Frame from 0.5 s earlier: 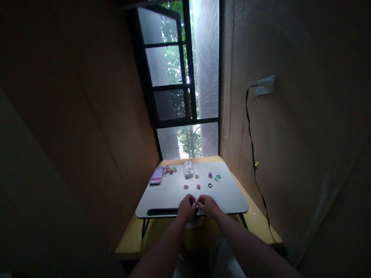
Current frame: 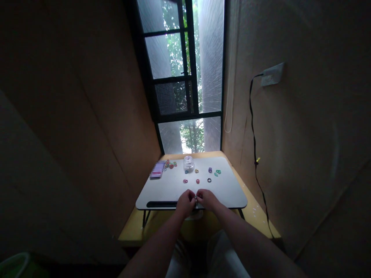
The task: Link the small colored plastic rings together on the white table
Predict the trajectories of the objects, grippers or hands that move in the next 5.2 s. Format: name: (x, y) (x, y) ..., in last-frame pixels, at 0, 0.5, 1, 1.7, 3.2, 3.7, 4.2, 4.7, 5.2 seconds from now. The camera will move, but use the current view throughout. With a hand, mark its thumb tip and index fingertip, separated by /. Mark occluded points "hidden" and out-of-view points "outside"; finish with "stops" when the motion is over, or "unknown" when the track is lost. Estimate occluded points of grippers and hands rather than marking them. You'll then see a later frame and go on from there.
small pale plastic ring: (196, 198) (201, 195) (202, 194) (202, 194) (201, 193) (201, 193) (201, 193) (200, 193) (199, 189)
left hand: (194, 199)/(194, 198) (194, 199)/(194, 198) (195, 201)/(195, 199) (196, 202)/(196, 200) (199, 199)/(199, 192) (199, 194)/(199, 193) (199, 195)/(200, 194) (198, 194)/(197, 194) (197, 191)/(197, 191)
right hand: (198, 198)/(197, 198) (202, 195)/(202, 195) (203, 195)/(203, 197) (203, 195)/(203, 195) (202, 195)/(203, 193) (203, 195)/(204, 196) (202, 193)/(205, 198) (201, 193)/(203, 196) (200, 190)/(202, 194)

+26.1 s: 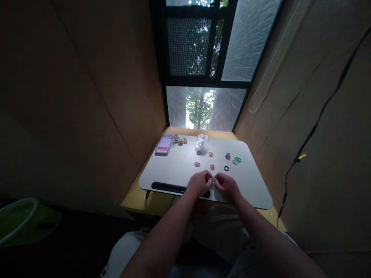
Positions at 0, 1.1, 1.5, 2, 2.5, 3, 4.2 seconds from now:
small pale plastic ring: (213, 179) (214, 180) (214, 179) (213, 179) (214, 178) (213, 180) (195, 164)
left hand: (211, 179)/(211, 179) (212, 180)/(211, 180) (212, 180)/(211, 180) (212, 180)/(211, 180) (213, 179)/(211, 180) (212, 180)/(211, 180) (195, 165)/(195, 165)

